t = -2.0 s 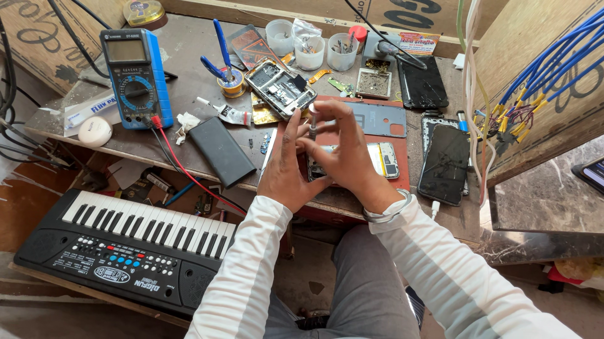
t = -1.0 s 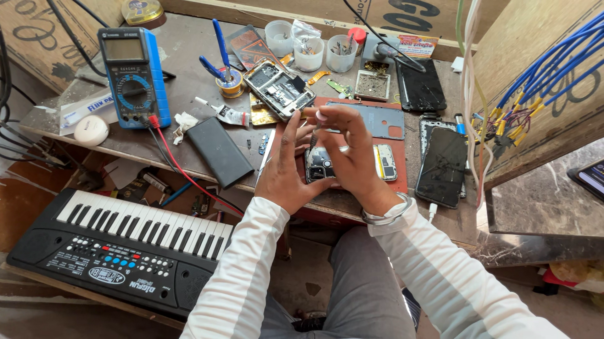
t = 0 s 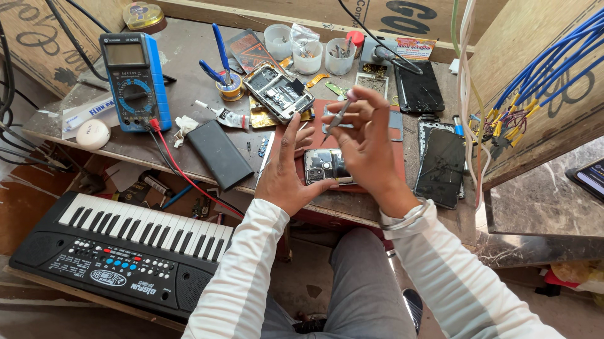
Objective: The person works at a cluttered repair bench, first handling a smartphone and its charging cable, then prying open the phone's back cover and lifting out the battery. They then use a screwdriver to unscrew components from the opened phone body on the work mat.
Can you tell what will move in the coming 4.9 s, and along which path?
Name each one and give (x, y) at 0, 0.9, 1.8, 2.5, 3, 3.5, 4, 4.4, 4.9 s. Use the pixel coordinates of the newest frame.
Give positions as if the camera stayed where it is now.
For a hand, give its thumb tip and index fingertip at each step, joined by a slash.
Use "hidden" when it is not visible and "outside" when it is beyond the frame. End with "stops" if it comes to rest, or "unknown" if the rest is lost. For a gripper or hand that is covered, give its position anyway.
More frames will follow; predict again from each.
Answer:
small precision screwdriver with pink cap: (338, 117) (341, 122) (335, 132) (335, 131) (338, 127) (340, 119) (359, 114) (411, 118) (401, 120)
right hand: (331, 132)/(352, 92) (337, 135)/(353, 96) (328, 130)/(342, 108) (334, 128)/(345, 106) (338, 124)/(346, 102) (330, 130)/(351, 94) (354, 122)/(385, 84) (404, 130)/(444, 85) (395, 130)/(418, 92)

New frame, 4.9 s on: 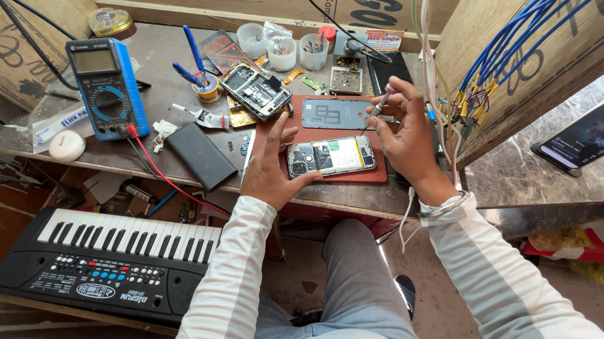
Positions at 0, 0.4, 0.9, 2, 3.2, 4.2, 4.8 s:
small precision screwdriver with pink cap: (377, 110) (372, 109) (361, 118) (367, 114) (371, 124) (374, 114) (375, 112)
right hand: (373, 120)/(391, 82) (368, 120)/(383, 82) (362, 112)/(361, 95) (371, 108)/(378, 88) (367, 119)/(380, 93) (377, 108)/(383, 84) (372, 119)/(385, 78)

